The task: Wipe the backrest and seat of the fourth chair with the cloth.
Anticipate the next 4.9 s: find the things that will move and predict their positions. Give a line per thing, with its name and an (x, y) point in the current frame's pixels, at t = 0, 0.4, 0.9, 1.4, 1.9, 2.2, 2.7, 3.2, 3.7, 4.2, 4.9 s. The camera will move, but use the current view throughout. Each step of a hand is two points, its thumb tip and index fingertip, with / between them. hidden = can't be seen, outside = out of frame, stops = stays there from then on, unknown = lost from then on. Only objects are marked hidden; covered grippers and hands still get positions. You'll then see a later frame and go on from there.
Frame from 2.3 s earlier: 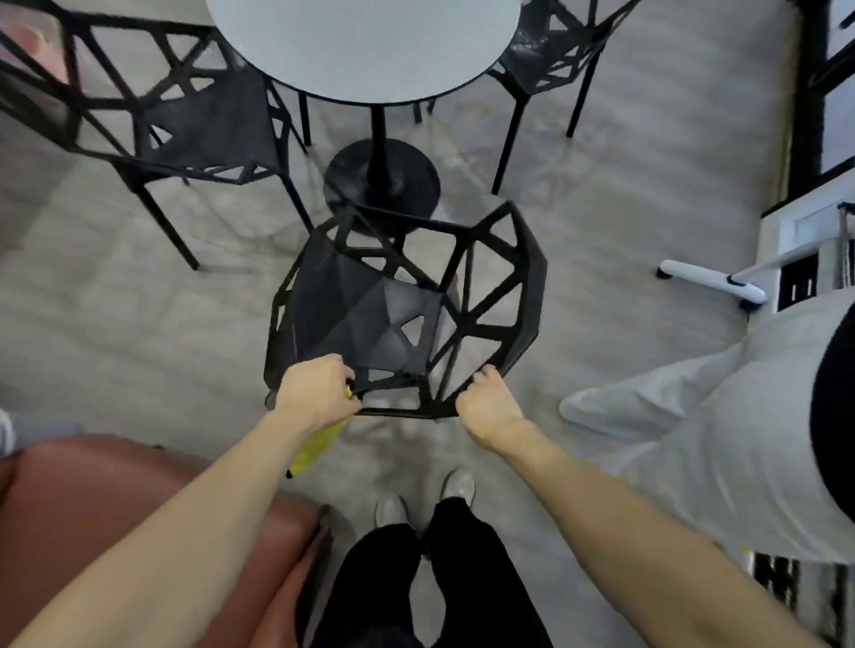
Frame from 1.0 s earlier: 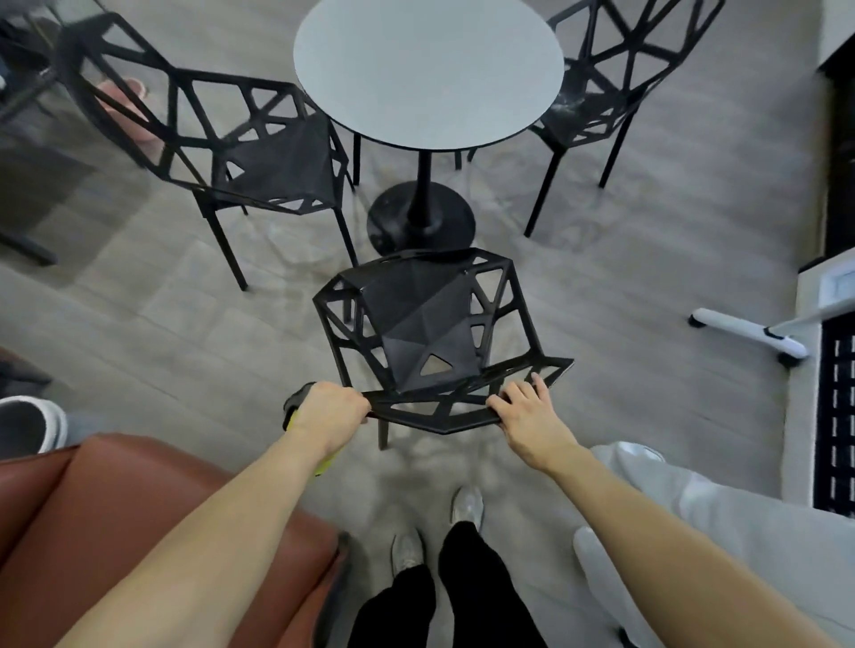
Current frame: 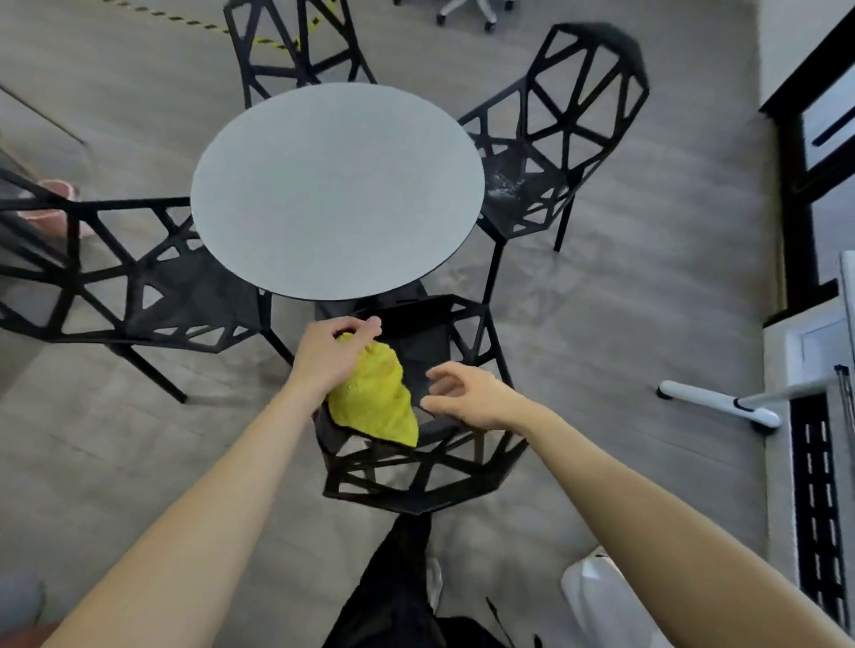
yellow cloth with black trim: (374, 394) (487, 282) (642, 191) (696, 44) outside outside outside outside outside outside outside
left hand: (379, 318)/(381, 336) (476, 225)/(483, 228) (626, 195)/(632, 179) (679, 45)/(668, 31) outside outside outside outside (580, 21)/(575, 19) (603, 24)/(594, 23) outside
right hand: (422, 404)/(428, 380) (506, 272)/(504, 279) (654, 163)/(648, 149) (756, 20)/(749, 22) outside outside outside outside outside outside outside

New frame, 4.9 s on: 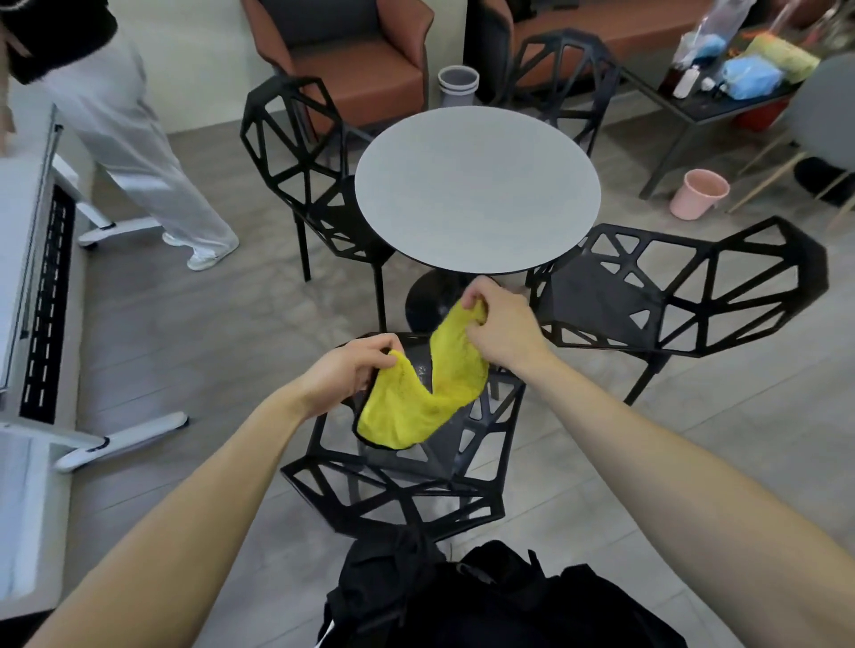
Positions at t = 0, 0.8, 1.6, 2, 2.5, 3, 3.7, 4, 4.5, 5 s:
black lattice chair: (414, 457) (414, 457) (414, 457) (414, 435) stops
yellow cloth with black trim: (421, 390) (401, 409) (391, 541) (395, 527) (425, 531) (466, 524) (401, 508) (416, 520) (362, 510) (355, 503)
left hand: (398, 364)/(394, 370) (381, 384)/(385, 368) (319, 538)/(310, 551) (292, 469)/(294, 469) (295, 466)/(294, 466) (282, 467)/(276, 487) (312, 519)/(339, 514) (317, 530)/(345, 533) (310, 550)/(340, 526) (308, 553)/(337, 534)
right hand: (479, 329)/(468, 309) (449, 395)/(441, 394) (387, 531)/(415, 506) (372, 543)/(400, 516) (435, 555)/(436, 531) (492, 536)/(464, 510) (389, 501)/(393, 501) (417, 526)/(415, 527) (385, 516)/(353, 509) (358, 522)/(336, 516)

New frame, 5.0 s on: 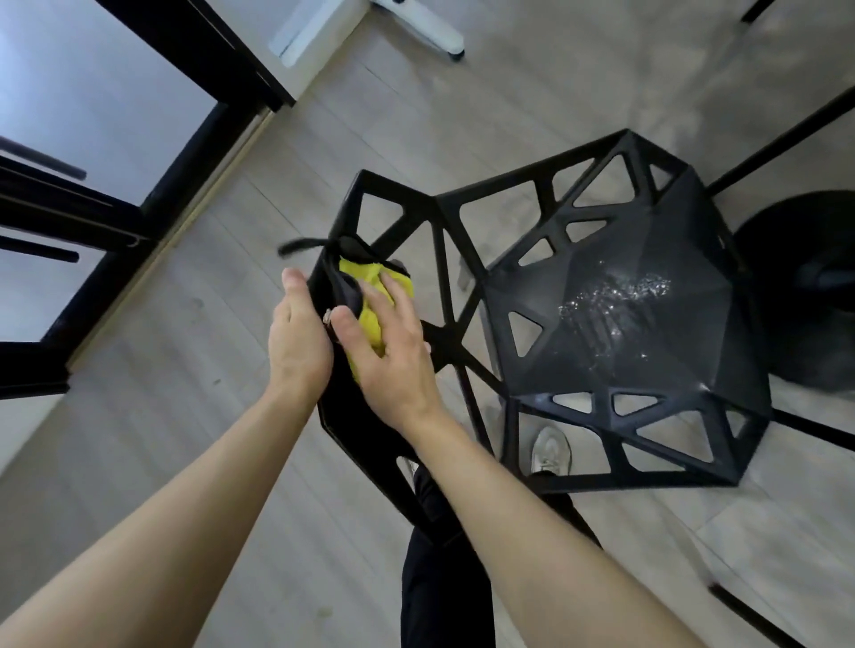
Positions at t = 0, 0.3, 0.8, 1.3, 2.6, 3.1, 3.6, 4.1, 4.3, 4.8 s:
black lattice chair: (537, 327) (534, 324) (525, 314) (520, 304) (514, 314) (519, 330) (506, 359) (508, 378) (520, 375) (530, 364)
yellow cloth with black trim: (370, 297) (418, 316) (443, 218) (424, 199) (462, 351) (436, 380) (400, 430) (376, 453) (533, 586) (502, 462)
left hand: (286, 268)/(342, 292) (284, 272)/(339, 290) (287, 277)/(341, 288) (289, 277)/(342, 278) (285, 271)/(343, 276) (287, 276)/(338, 288) (291, 271)/(315, 269) (307, 310)/(328, 317) (321, 367)/(364, 371) (306, 386)/(339, 393)
right hand: (338, 315)/(348, 278) (401, 303)/(416, 302) (462, 171)/(452, 177) (422, 152)/(432, 173) (454, 337)/(467, 330) (426, 362)/(433, 357) (380, 425)/(388, 401) (349, 468)/(353, 422) (502, 571)/(503, 542) (493, 465)/(485, 434)

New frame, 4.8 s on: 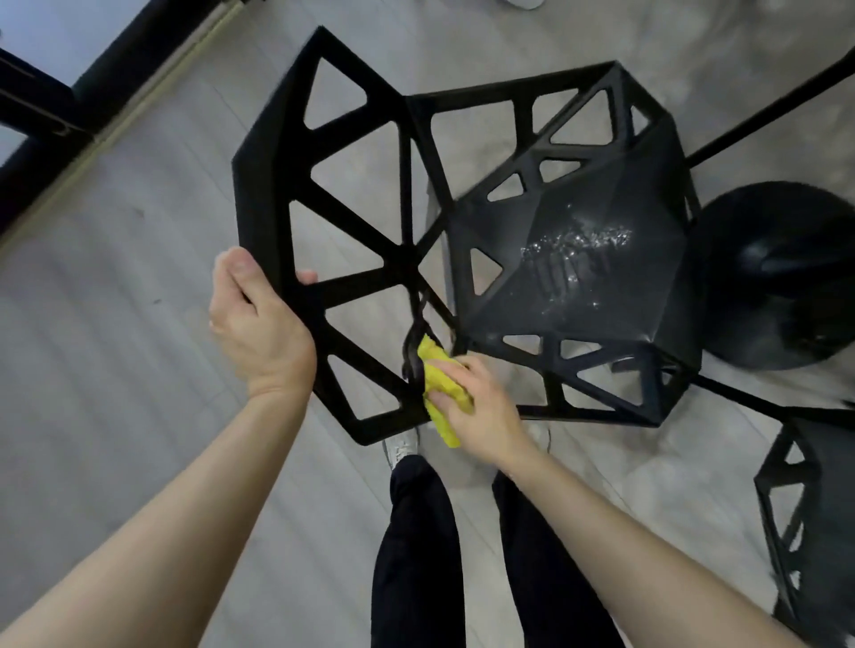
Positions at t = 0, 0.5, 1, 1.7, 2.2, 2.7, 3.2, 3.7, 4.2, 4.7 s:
black lattice chair: (474, 254) (476, 254) (478, 278) (359, 344) (363, 351) (368, 295) (364, 286) (365, 273) (374, 281) (372, 273)
yellow cloth with black trim: (440, 383) (445, 394) (494, 421) (445, 473) (433, 226) (365, 180) (361, 178) (365, 174) (480, 220) (525, 237)
left hand: (229, 259)/(269, 278) (228, 256)/(272, 285) (278, 267)/(286, 272) (173, 388)/(138, 385) (345, 280)/(320, 257) (313, 210)/(313, 214) (309, 207)/(302, 207) (303, 194)/(291, 195) (372, 203)/(324, 178) (437, 201)/(434, 218)
right hand: (430, 385)/(427, 356) (444, 385)/(447, 374) (485, 419)/(489, 387) (456, 446)/(446, 443) (441, 221)/(439, 214) (347, 183)/(356, 160) (359, 176)/(371, 162) (367, 175)/(379, 154) (469, 221)/(483, 209) (511, 241)/(538, 227)

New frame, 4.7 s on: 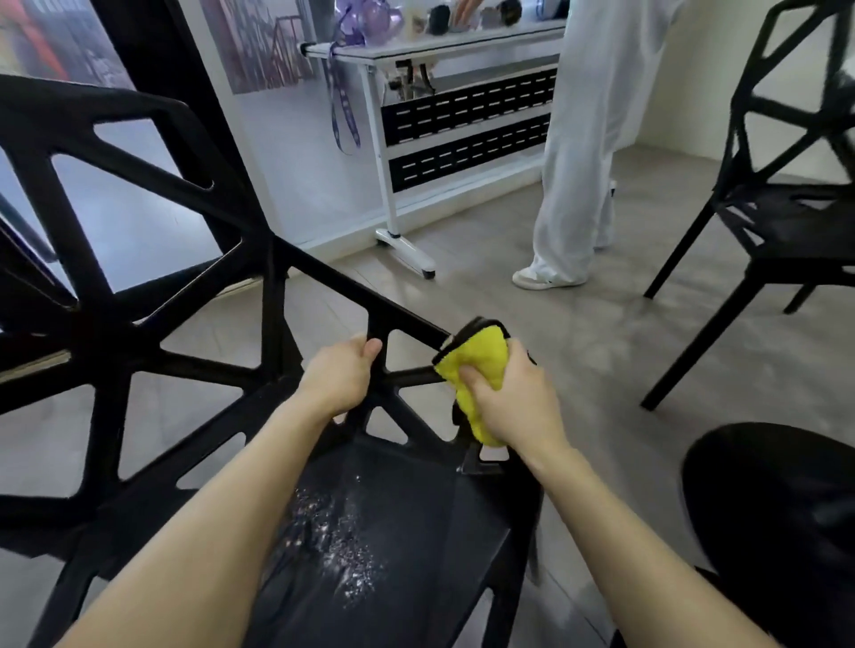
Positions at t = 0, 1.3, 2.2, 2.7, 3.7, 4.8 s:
black lattice chair: (267, 414) (162, 512) (162, 512) (199, 435) (173, 448) (188, 436)
yellow cloth with black trim: (477, 371) (289, 407) (271, 426) (279, 350) (137, 368) (249, 363)
left hand: (374, 335)/(369, 361) (268, 362)/(277, 370) (210, 392)/(227, 403) (79, 382)/(27, 358) (20, 410)/(46, 391) (7, 420)/(34, 396)
right hand: (459, 371)/(493, 363) (289, 428)/(336, 366) (275, 405)/(357, 336) (257, 326)/(278, 316) (154, 373)/(124, 349) (269, 384)/(234, 362)

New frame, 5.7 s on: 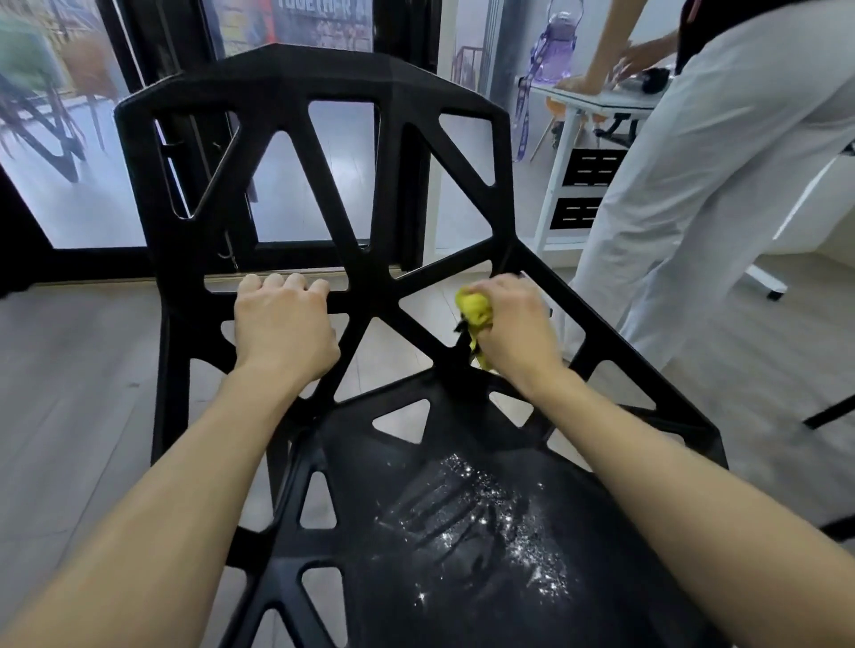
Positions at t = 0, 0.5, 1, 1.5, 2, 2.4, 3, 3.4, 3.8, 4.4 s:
black lattice chair: (401, 390) (402, 391) (408, 389) (431, 397) (425, 401) (428, 405) (412, 415) (401, 427) (378, 395) (376, 398)
yellow cloth with black trim: (474, 321) (494, 381) (528, 410) (555, 421) (557, 431) (570, 455) (613, 473) (497, 377) (415, 377) (409, 349)
left hand: (324, 324)/(314, 293) (347, 335)/(312, 288) (344, 349)/(314, 280) (449, 425)/(443, 396) (437, 425)/(443, 405) (439, 427)/(445, 405) (419, 422)/(419, 399) (300, 478)/(278, 499) (265, 399)/(245, 412) (222, 435)/(208, 452)
right hand: (499, 327)/(470, 295) (528, 416)/(491, 378) (569, 441)/(517, 402) (602, 454)/(557, 420) (612, 474)/(557, 425) (569, 502)/(563, 455) (611, 505)/(613, 448) (483, 332)/(496, 321) (421, 414)/(410, 380) (415, 371)/(416, 355)

